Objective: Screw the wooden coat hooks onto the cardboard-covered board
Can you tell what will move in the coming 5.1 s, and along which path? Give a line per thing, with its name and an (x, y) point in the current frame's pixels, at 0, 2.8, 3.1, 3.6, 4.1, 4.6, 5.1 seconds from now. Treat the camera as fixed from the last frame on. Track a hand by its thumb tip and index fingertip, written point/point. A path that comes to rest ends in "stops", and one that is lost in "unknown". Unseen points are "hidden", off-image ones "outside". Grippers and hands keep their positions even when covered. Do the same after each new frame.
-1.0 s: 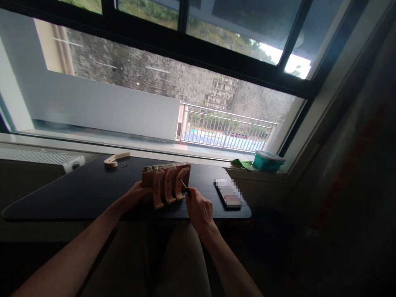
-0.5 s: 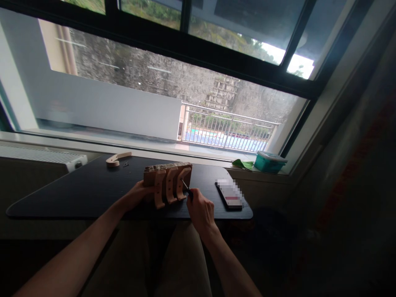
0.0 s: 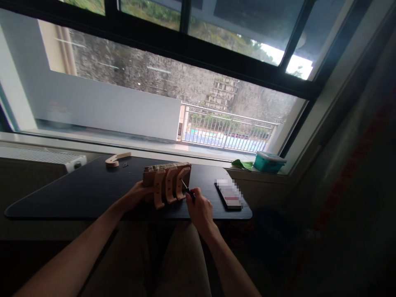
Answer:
right hand: (189, 195)/(190, 193) (188, 191)/(187, 186) (188, 191)/(187, 187) (187, 191)/(188, 186) (189, 189)/(191, 185) (186, 192)/(184, 188) (187, 190)/(188, 186)

